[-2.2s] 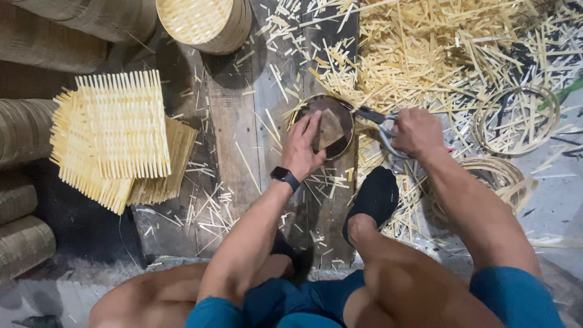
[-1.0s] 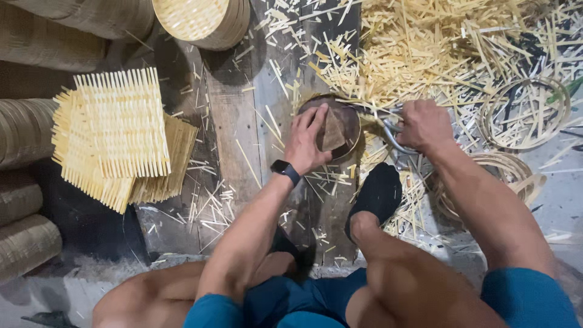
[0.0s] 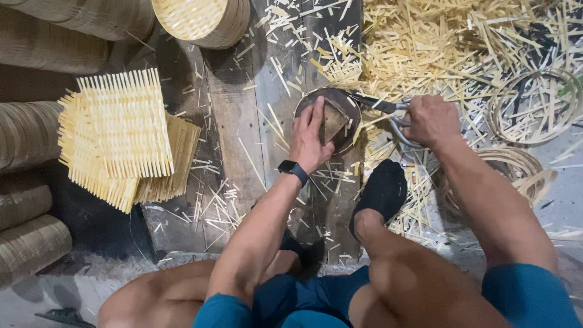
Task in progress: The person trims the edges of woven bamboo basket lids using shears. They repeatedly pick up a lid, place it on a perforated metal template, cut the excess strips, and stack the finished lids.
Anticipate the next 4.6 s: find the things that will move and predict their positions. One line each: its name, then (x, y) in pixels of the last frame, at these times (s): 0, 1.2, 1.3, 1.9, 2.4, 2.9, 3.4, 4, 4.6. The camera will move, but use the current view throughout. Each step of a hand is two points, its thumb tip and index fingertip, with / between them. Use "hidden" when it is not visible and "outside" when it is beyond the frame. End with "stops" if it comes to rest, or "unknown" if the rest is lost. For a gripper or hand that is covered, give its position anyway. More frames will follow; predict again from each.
large metal shears: (392, 109) (426, 94) (425, 99) stops
round perforated metal template with wooden block: (329, 121) (335, 127) (339, 132) (341, 138) (341, 139) (337, 136) (335, 132) (350, 132) (416, 122)
round woven bamboo lid: (329, 121) (335, 126) (339, 131) (340, 138) (341, 139) (337, 137) (335, 134) (337, 123) (310, 123)
left hand: (330, 147)/(320, 97) (330, 97)/(328, 90) (335, 102)/(333, 97) (313, 118)/(309, 118) (312, 131)/(311, 127) (322, 151)/(327, 155) (321, 152)/(324, 151) (318, 122)/(321, 121) (330, 142)/(318, 124)
right hand: (396, 122)/(417, 112) (404, 122)/(421, 109) (373, 126)/(382, 117) (368, 142)/(373, 139) (368, 146)/(368, 149) (357, 154)/(355, 154) (356, 154)/(353, 155) (349, 146)/(372, 122) (404, 130)/(444, 104)

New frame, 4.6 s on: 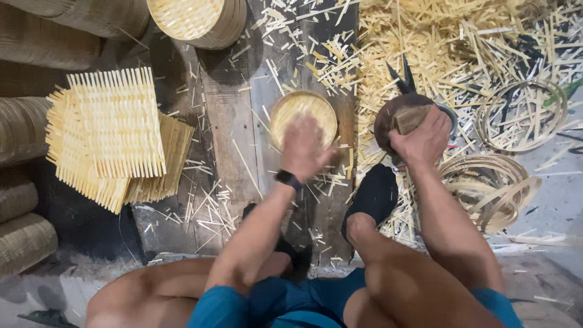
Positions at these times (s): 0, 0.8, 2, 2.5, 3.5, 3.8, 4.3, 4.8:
round perforated metal template with wooden block: (407, 123) (404, 120) (361, 116) (318, 124) hidden hidden hidden hidden
round woven bamboo lid: (303, 121) outside outside stops
square woven bamboo mat: (118, 123) (118, 123) (118, 123) (118, 123) (323, 128) stops
thin bamboo rim ring: (522, 117) (522, 117) (522, 117) (522, 117) (522, 117) (522, 117) (530, 122) (457, 111)
left hand: (322, 141)/(310, 123) (197, 31)/(205, 24) (302, 100)/(297, 98) (186, 111)/(150, 94) (289, 130)/(279, 119) (287, 133)/(283, 124) (258, 124)/(241, 115) (349, 138)/(348, 116)
right hand: (395, 131)/(433, 106) (394, 127)/(427, 106) (389, 108)/(373, 102) (351, 132)/(352, 130) (347, 133)/(355, 117) (349, 132)/(364, 117) (487, 120)/(504, 119) (486, 125)/(483, 115)

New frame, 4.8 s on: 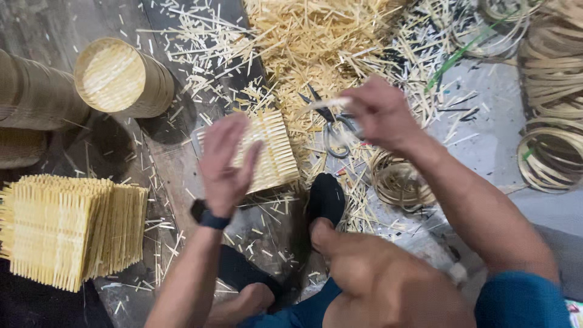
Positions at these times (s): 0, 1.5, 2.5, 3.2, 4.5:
thin bamboo rim ring: (342, 104) (249, 173) (253, 148) (256, 146) (257, 148)
left hand: (251, 144)/(240, 127) (193, 145)/(199, 161) (219, 161)/(215, 156) (226, 163)/(218, 158) (235, 122)/(235, 117)
right hand: (353, 106)/(348, 99) (258, 126)/(262, 146) (276, 140)/(279, 135) (277, 133)/(280, 131) (262, 177)/(271, 176)

